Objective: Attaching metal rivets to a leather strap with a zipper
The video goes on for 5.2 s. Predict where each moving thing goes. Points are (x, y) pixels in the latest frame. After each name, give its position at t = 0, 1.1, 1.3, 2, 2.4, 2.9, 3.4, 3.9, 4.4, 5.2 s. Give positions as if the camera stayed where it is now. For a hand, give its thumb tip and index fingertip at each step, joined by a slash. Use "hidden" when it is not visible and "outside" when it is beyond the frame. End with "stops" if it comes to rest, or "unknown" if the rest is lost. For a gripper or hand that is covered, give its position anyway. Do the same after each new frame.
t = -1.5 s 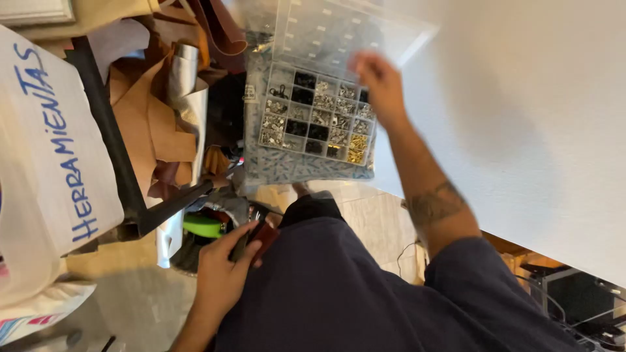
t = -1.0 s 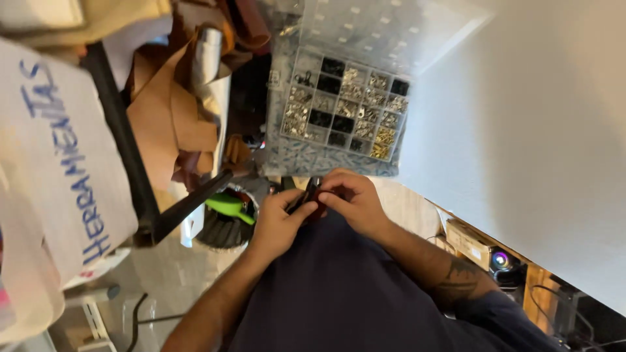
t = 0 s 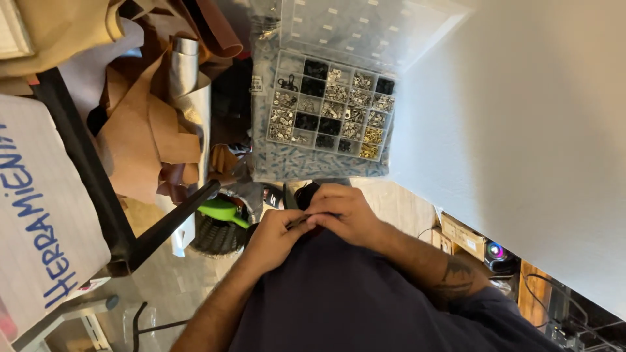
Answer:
brown leather strap with dark green zipper: (298, 215) (282, 235) (275, 237) (269, 242) (266, 245) (260, 261) (267, 264) (300, 241) (303, 241) (291, 291)
silver metal zipper slider: hidden hidden hidden hidden (289, 105) (295, 160) (295, 231) (296, 239) (300, 242) (300, 243)
left hand: (311, 223)/(315, 220) (287, 238)/(289, 229) (281, 239)/(280, 231) (275, 245)/(273, 235) (271, 247)/(267, 236) (259, 259)/(261, 251) (263, 260)/(265, 256) (298, 238)/(303, 233) (303, 238)/(306, 232) (274, 253)/(286, 262)
right hand: (306, 217)/(307, 215) (290, 101)/(290, 107) (289, 101)/(289, 105) (284, 100)/(285, 100) (293, 102)/(297, 101) (297, 163)/(298, 154) (298, 234)/(298, 227) (297, 239)/(295, 234) (299, 240)/(293, 237) (304, 245)/(301, 236)

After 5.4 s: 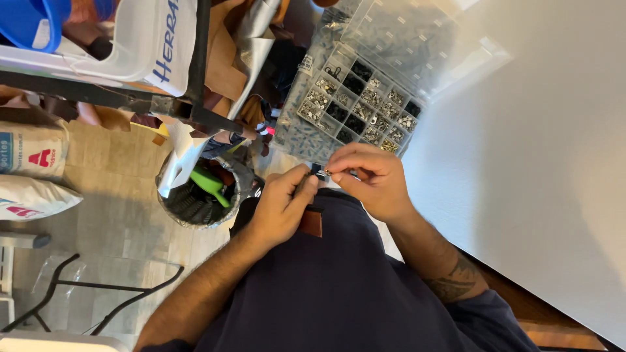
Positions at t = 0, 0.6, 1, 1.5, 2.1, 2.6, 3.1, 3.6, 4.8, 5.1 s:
brown leather strap with dark green zipper: (310, 215) (318, 219) (322, 219) (322, 221) (322, 221) (322, 221) (320, 194) (342, 183) (322, 200) (323, 201)
silver metal zipper slider: (328, 173) (326, 177) (332, 180) (336, 180) (335, 181) (332, 183) (323, 181) (327, 193) (329, 202) (331, 203)
left hand: (314, 175)/(314, 194) (324, 185)/(323, 199) (329, 187)/(328, 200) (332, 189)/(329, 202) (331, 188)/(328, 203) (332, 179)/(335, 199) (329, 182)/(330, 191) (332, 197)/(326, 220) (333, 205)/(313, 231) (332, 207)/(314, 233)
right hand: (328, 178)/(330, 170) (327, 177)/(326, 177) (336, 173)/(332, 179) (336, 177)/(333, 175) (334, 180)/(338, 183) (341, 200)/(345, 189) (331, 217)/(332, 213) (363, 179)/(356, 176) (337, 199)/(323, 193) (337, 196)/(324, 195)

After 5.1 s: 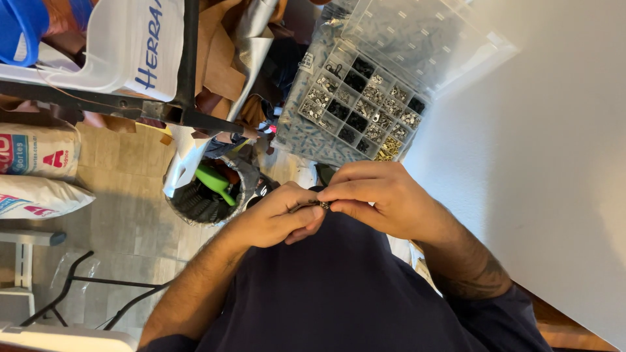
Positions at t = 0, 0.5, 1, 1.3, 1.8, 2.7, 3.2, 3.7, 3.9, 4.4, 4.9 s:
brown leather strap with dark green zipper: (315, 203) (317, 200) (321, 191) (324, 184) (325, 177) (338, 161) (336, 162) (336, 164) (338, 165) (334, 165) (340, 164)
silver metal zipper slider: (324, 205) (326, 202) (329, 192) (331, 190) (326, 182) hidden hidden hidden hidden hidden hidden
left hand: (326, 210)/(307, 235) (329, 208)/(311, 232) (324, 197)/(327, 210) (328, 191)/(324, 202) (324, 180)/(326, 178) (334, 168)/(330, 164) (343, 171)/(336, 166) (336, 175)/(331, 170) (336, 174)/(332, 173) (334, 173)/(328, 172) (343, 172)/(334, 169)
right hand: (329, 199)/(316, 197) (329, 197)/(321, 196) (333, 190)/(325, 180) (332, 188)/(329, 186) (331, 186)/(328, 160) (331, 190)/(337, 189) (324, 189)/(321, 200) (325, 193)/(324, 206) (322, 192)/(326, 205) (317, 185)/(328, 204) (325, 182)/(331, 207)

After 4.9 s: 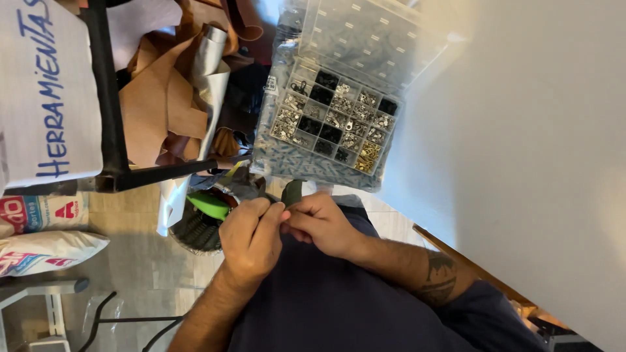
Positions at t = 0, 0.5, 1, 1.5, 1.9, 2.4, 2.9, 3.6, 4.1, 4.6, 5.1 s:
brown leather strap with dark green zipper: (291, 198) (270, 196) (278, 201) (265, 194) (265, 193) (252, 179) (267, 183) (303, 194) (283, 221) (267, 234) (267, 233)
silver metal zipper slider: hidden (288, 208) (290, 205) (280, 211) (279, 210) (292, 211) (302, 212) (308, 204) hidden hidden hidden
left hand: (288, 209)/(282, 205) (249, 173)/(255, 181) (292, 209)/(277, 188) (261, 186)/(251, 172) (249, 177)/(244, 178) (214, 150)/(196, 143) (230, 162)/(221, 143) (295, 206)/(300, 198) (268, 232)/(277, 215) (267, 240)/(265, 237) (269, 239)/(267, 238)
right hand: (282, 216)/(291, 239) (291, 210)/(292, 229) (290, 209)/(291, 229) (286, 213)/(287, 233) (286, 216)/(286, 236) (299, 216)/(298, 234) (305, 217)/(303, 235) (313, 207)/(305, 224) (383, 100)/(375, 96) (312, 125)/(308, 121) (302, 113)/(303, 97)

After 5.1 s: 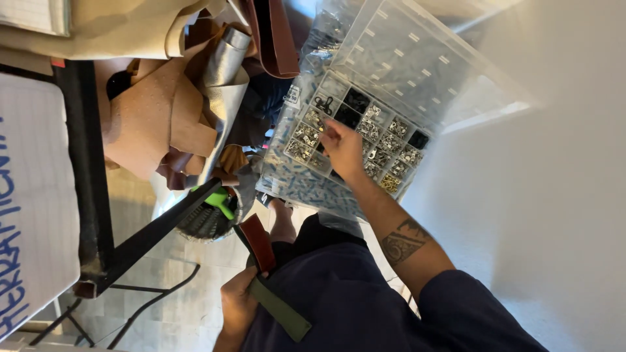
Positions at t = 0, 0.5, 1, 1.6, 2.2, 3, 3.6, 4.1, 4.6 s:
brown leather strap with dark green zipper: (264, 269) (268, 264) (267, 262) (271, 253) (269, 237) (295, 251) (306, 268) (317, 266) (313, 259)
left hand: (265, 276)/(264, 274) (270, 269)/(270, 265) (270, 268)/(267, 266) (274, 259)/(278, 252) (278, 274)/(274, 266) (289, 241)/(287, 236) (310, 267)/(302, 275) (328, 271)/(323, 270) (322, 256)/(314, 267)
right hand: (321, 138)/(325, 119) (308, 156)/(301, 144) (307, 150)/(310, 151) (301, 218)/(263, 208) (264, 262)/(263, 256) (287, 267)/(298, 277) (293, 281)/(299, 283) (307, 276)/(304, 275) (356, 212)/(369, 192)

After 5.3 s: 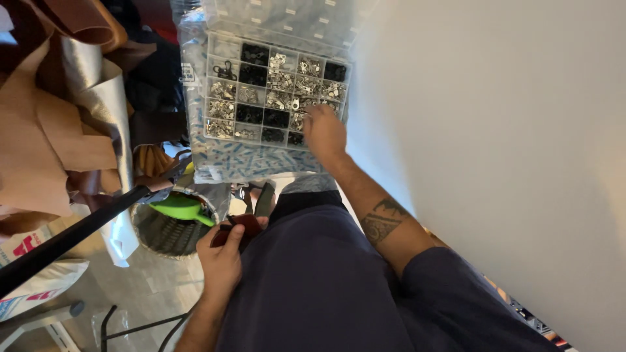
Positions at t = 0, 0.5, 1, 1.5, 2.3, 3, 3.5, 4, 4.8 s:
brown leather strap with dark green zipper: (245, 225) (237, 233) (234, 237) (230, 238) (227, 228) (219, 227) (232, 232) (219, 268) (223, 282)
silver metal zipper slider: hidden hidden hidden hidden (275, 175) (218, 259) (231, 268) (207, 273) (208, 287)
left hand: (239, 223)/(239, 236) (233, 230)/(233, 245) (232, 234)/(235, 243) (227, 235)/(229, 247) (225, 226)/(224, 227) (214, 227)/(218, 227) (228, 230)/(231, 238) (234, 249)/(237, 243) (239, 260)/(243, 253)
right hand: (307, 118)/(306, 109) (314, 114)/(308, 110) (292, 108)/(302, 108) (306, 92)/(310, 104) (274, 181)/(268, 166) (221, 265)/(214, 254) (231, 269)/(224, 263) (207, 276)/(203, 266) (206, 288)/(203, 281)

